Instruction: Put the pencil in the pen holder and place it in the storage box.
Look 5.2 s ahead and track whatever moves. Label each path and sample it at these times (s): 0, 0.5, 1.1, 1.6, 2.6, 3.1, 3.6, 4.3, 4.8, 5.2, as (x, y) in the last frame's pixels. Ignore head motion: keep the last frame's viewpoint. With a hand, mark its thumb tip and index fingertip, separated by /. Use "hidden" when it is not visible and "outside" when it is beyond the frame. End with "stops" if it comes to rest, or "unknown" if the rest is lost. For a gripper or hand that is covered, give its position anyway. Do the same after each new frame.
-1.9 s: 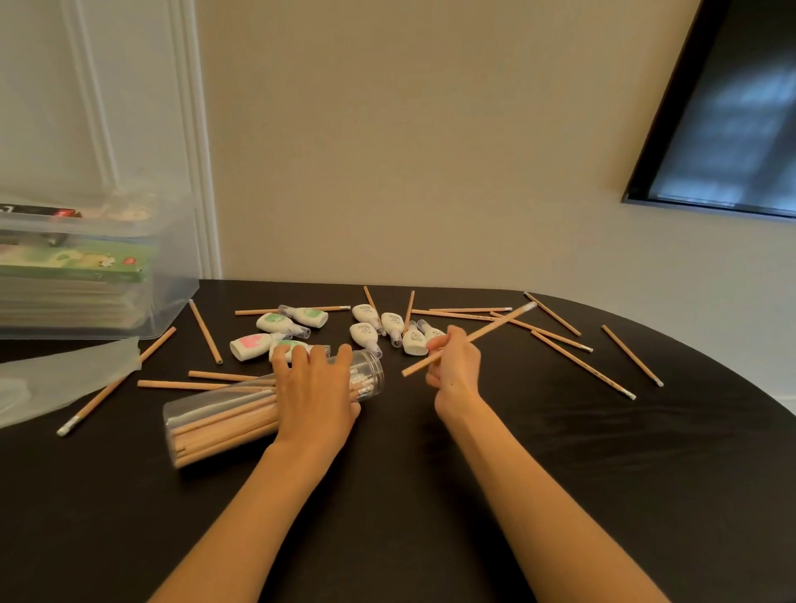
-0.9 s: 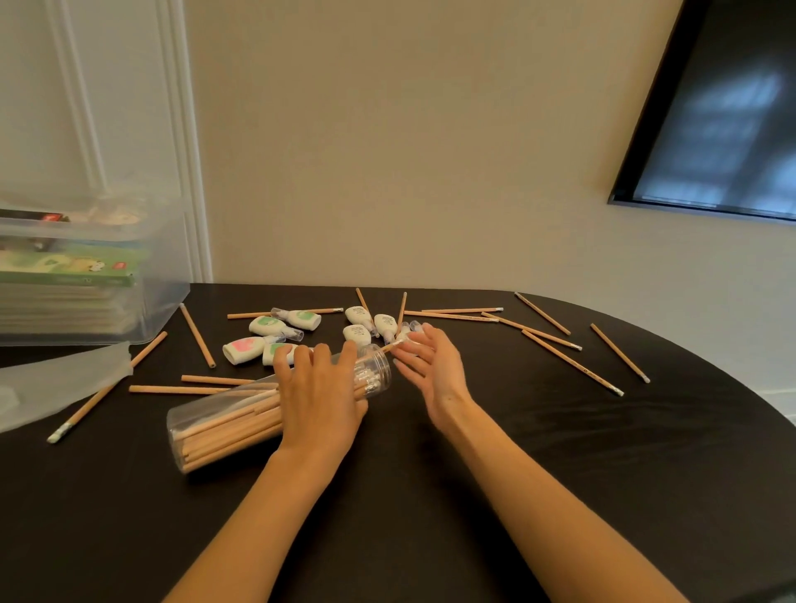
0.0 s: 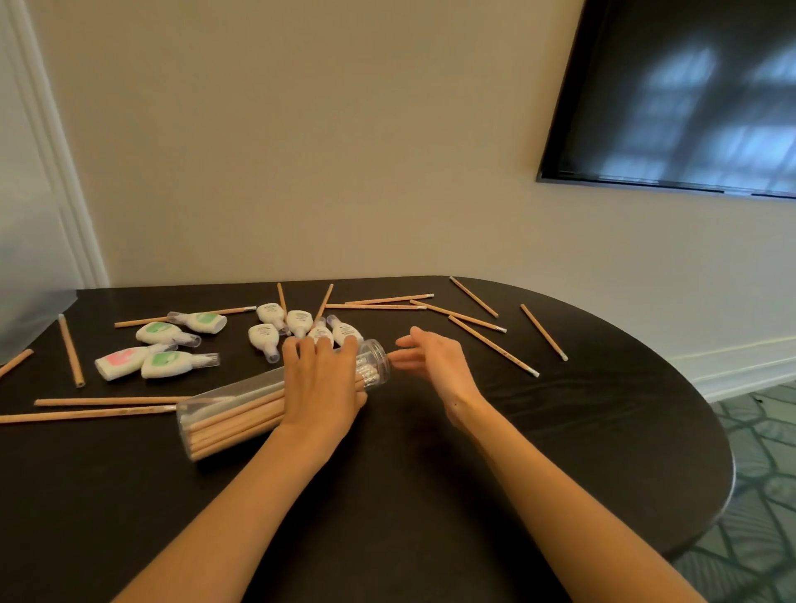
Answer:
clear cylindrical pen holder: (282, 400) (385, 367) (391, 356) (330, 367) (78, 451) (66, 482) outside outside (114, 424) (91, 424)
wooden pencil: (494, 346) (497, 353) (540, 335) (502, 301) (307, 392) hidden hidden hidden hidden hidden
wooden pencil: (544, 332) (544, 332) (545, 324) (506, 296) (308, 391) hidden hidden hidden hidden hidden
pair of wooden pencils: (106, 408) (106, 408) (106, 408) (106, 408) (106, 408) (106, 408) (106, 408) (277, 393) (345, 305) (304, 324)
left hand: (370, 377)/(355, 327) (454, 356)/(440, 313) (458, 350)/(443, 304) (414, 353)/(398, 301) (218, 387)/(178, 327) (214, 431)/(190, 362) (86, 435)/(58, 367) (136, 405)/(111, 341) (227, 399)/(205, 336) (210, 393)/(184, 330)
right hand: (410, 329)/(391, 342) (503, 356)/(511, 350) (541, 341)/(552, 336) (483, 312)/(475, 313) (329, 408)/(317, 422) (232, 414)/(222, 340) (218, 375)/(210, 362) (219, 406)/(228, 414) (286, 348)/(281, 348) (310, 362)/(304, 373)

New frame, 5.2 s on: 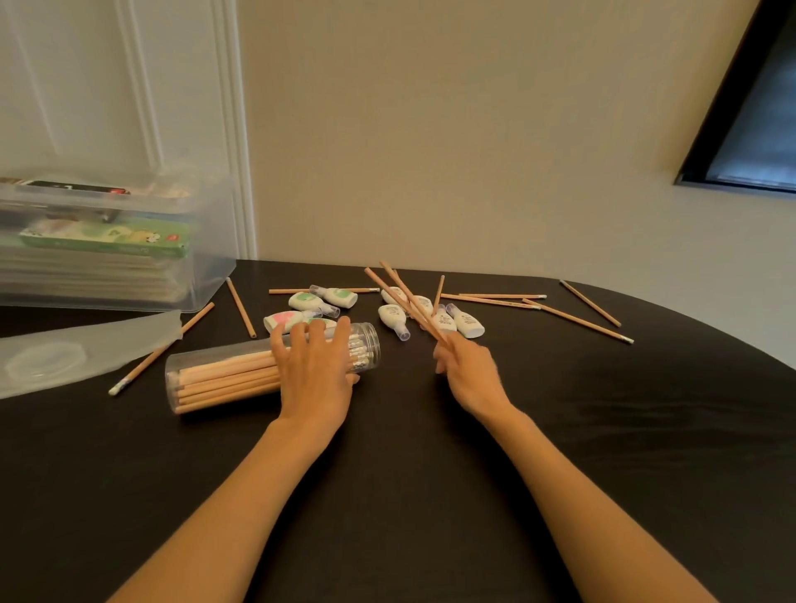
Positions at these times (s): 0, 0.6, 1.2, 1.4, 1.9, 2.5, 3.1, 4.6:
clear cylindrical pen holder: (271, 369) (237, 363) (249, 361) (244, 360) (279, 373) (212, 382) (26, 402) (274, 395)
pair of wooden pencils: (415, 311) (416, 333) (407, 342) (407, 353) (360, 349) hidden hidden hidden
wooden pencil: (240, 307) (240, 307) (240, 307) (240, 307) (240, 307) (240, 307) (235, 309) (426, 293)
wooden pencil: (162, 348) (162, 348) (162, 348) (162, 348) (162, 348) (162, 348) (162, 348) (427, 382)
left hand: (359, 358)/(343, 300) (333, 347)/(304, 293) (344, 347)/(316, 291) (339, 344)/(312, 290) (375, 358)/(352, 296) (316, 350)/(289, 300) (157, 340)/(107, 323) (365, 359)/(333, 331)
right hand: (442, 344)/(433, 354) (448, 353)/(437, 364) (436, 359)/(426, 357) (433, 368)/(419, 356) (403, 340)/(399, 294) (354, 316)/(324, 335) (232, 334)/(253, 329) (419, 328)/(404, 324)

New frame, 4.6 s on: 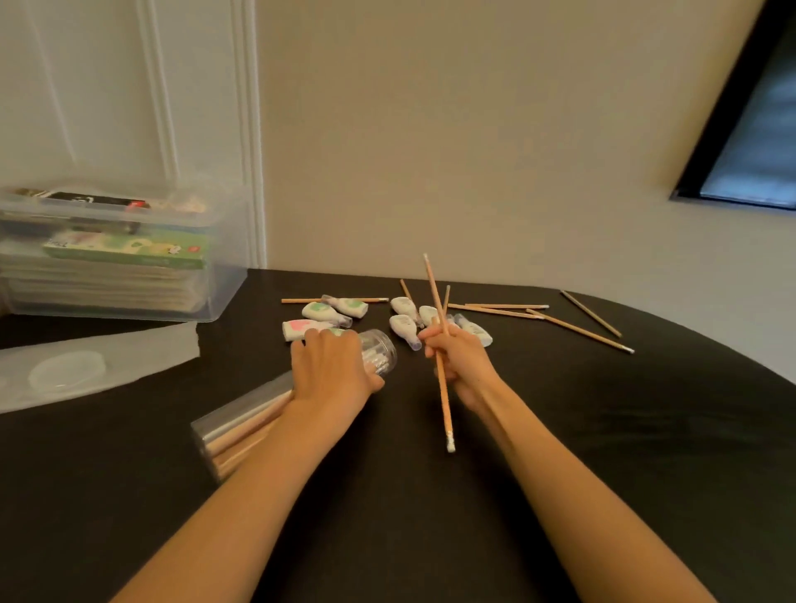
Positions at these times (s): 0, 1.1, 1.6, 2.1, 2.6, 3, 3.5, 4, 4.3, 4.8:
clear cylindrical pen holder: (295, 404) (332, 389) (345, 383) (359, 379) (363, 335) (357, 325) (349, 322) (341, 300) (342, 300) (340, 292)
wooden pencil: (438, 305) (490, 305) (514, 338) (510, 325) (452, 208) hidden hidden hidden hidden hidden
wooden pencil: (444, 392) (502, 307) (526, 342) (520, 328) (465, 199) hidden hidden hidden hidden hidden
wooden pencil: (445, 303) (445, 303) (445, 303) (445, 303) (445, 303) (445, 303) (445, 303) (444, 310) (423, 271) (437, 251)
wooden pencil: (408, 295) (408, 295) (408, 295) (408, 295) (408, 295) (408, 295) (408, 295) (408, 295) (408, 295) (422, 272)
left hand: (382, 369)/(350, 341) (421, 364)/(390, 312) (431, 374)/(413, 316) (445, 369)/(427, 311) (442, 284)/(395, 260) (437, 275)/(389, 259) (423, 299)/(389, 276) (401, 281)/(374, 261) (401, 279)/(376, 260) (399, 270)/(372, 252)
right hand: (432, 339)/(418, 335) (465, 316)/(459, 320) (458, 336)/(452, 333) (449, 327)/(450, 325) (414, 237)/(411, 240) (419, 228)/(407, 228) (479, 302)/(470, 307) (436, 302)/(450, 302) (419, 283)/(424, 289) (421, 268)/(423, 268)

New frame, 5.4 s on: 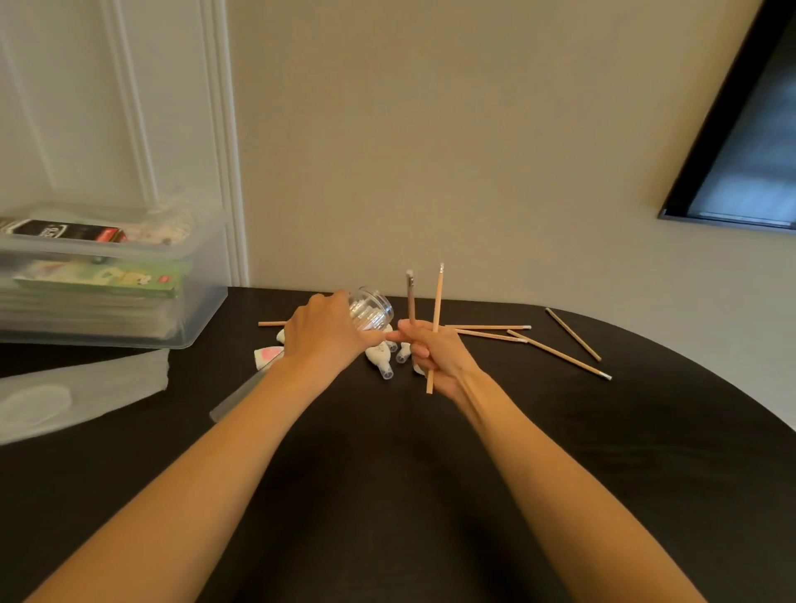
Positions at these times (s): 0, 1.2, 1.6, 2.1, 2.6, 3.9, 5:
clear cylindrical pen holder: (305, 361) (295, 417) (312, 408) (328, 410) (307, 399) (320, 373) (380, 387)
wooden pencil: (435, 328) (468, 328) (453, 325) (421, 315) hidden hidden hidden
wooden pencil: (412, 311) (474, 336) (458, 332) (425, 319) hidden hidden hidden
wooden pencil: (284, 323) (284, 323) (284, 323) (284, 323) (284, 323) (333, 309) (461, 338)
left hand: (387, 327)/(347, 297) (387, 409)/(360, 358) (400, 390)/(373, 348) (410, 372)/(385, 345) (392, 366)/(362, 332) (388, 378)/(372, 356) (454, 394)/(434, 370)
right hand: (400, 327)/(395, 327) (448, 310)/(430, 331) (418, 312)/(403, 335) (384, 309)/(368, 315) (399, 308)/(374, 325) (356, 317)/(366, 321) (478, 345)/(479, 335)

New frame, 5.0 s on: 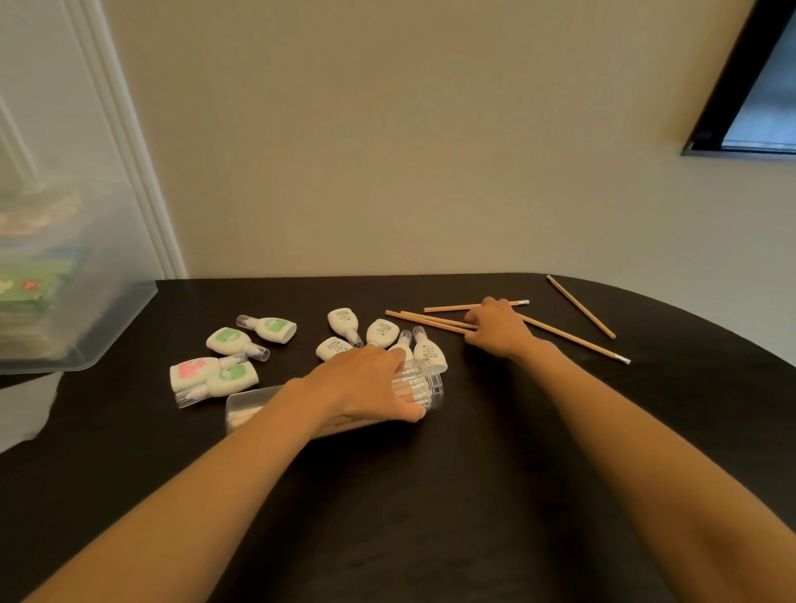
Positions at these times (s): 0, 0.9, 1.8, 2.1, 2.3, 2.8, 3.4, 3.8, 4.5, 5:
clear cylindrical pen holder: (333, 403) (251, 481) (184, 488) (193, 492) (211, 493) (248, 484) (300, 453) (391, 411) (444, 345) (437, 337)
wooden pencil: (442, 326) (459, 343) (412, 363) (425, 361) (421, 385) (430, 388) hidden hidden hidden hidden
wooden pencil: (454, 323) (463, 340) (416, 360) (427, 358) (423, 382) (431, 385) hidden hidden hidden hidden
wooden pencil: (570, 337) (570, 337) (570, 337) (570, 337) (570, 337) (570, 337) (570, 337) (570, 337) (567, 293) (567, 302)
wooden pencil: (581, 306) (581, 306) (581, 306) (581, 306) (581, 306) (581, 306) (581, 306) (581, 306) (581, 306) (560, 297)
left hand: (428, 406)/(405, 373) (374, 482)/(352, 408) (333, 431)/(302, 356) (345, 455)/(322, 386) (363, 475)/(348, 397) (391, 457)/(361, 376) (425, 428)/(387, 373) (490, 395)/(449, 353) (512, 324)/(476, 303) (504, 314)/(468, 294)
right hand: (464, 331)/(466, 317) (437, 392)/(424, 397) (478, 368)/(450, 343) (492, 355)/(467, 333) (481, 391)/(455, 381) (493, 406)/(474, 386) (448, 419)/(434, 349) (508, 347)/(491, 327) (561, 300)/(565, 298) (555, 307)/(558, 306)

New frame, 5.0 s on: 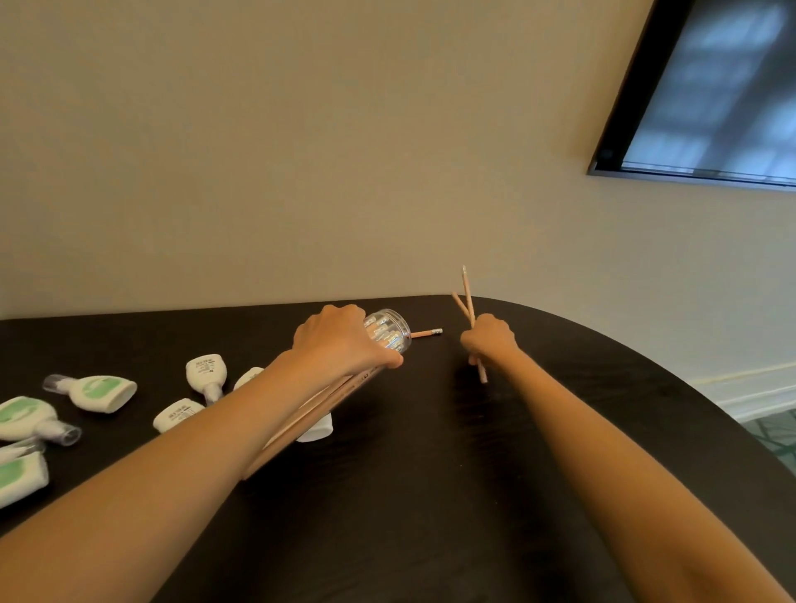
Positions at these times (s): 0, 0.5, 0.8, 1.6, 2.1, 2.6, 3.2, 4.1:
clear cylindrical pen holder: (317, 392) (267, 386) (209, 432) outside outside outside hidden hidden
wooden pencil: (480, 329) (422, 341) (417, 352) (245, 426) (190, 545) (219, 556) (182, 509) (138, 480)
wooden pencil: (474, 323) (421, 345) (411, 336) (286, 383) (247, 476) (269, 497) (237, 454) (212, 418)
wooden pencil: (418, 334) (407, 366) (401, 385) (168, 500) outside outside (108, 575) outside
left hand: (404, 355)/(365, 330) (369, 344)/(331, 320) (340, 371)/(300, 344) outside/(33, 520) outside/(33, 547) outside/(97, 512) outside/(138, 483) outside/(60, 319)
right hand: (469, 336)/(473, 333) (407, 329)/(416, 329) (399, 342)/(405, 345) (236, 394)/(214, 374) (188, 476)/(156, 464) (200, 492)/(184, 480) (169, 446)/(173, 422) (161, 392)/(112, 420)

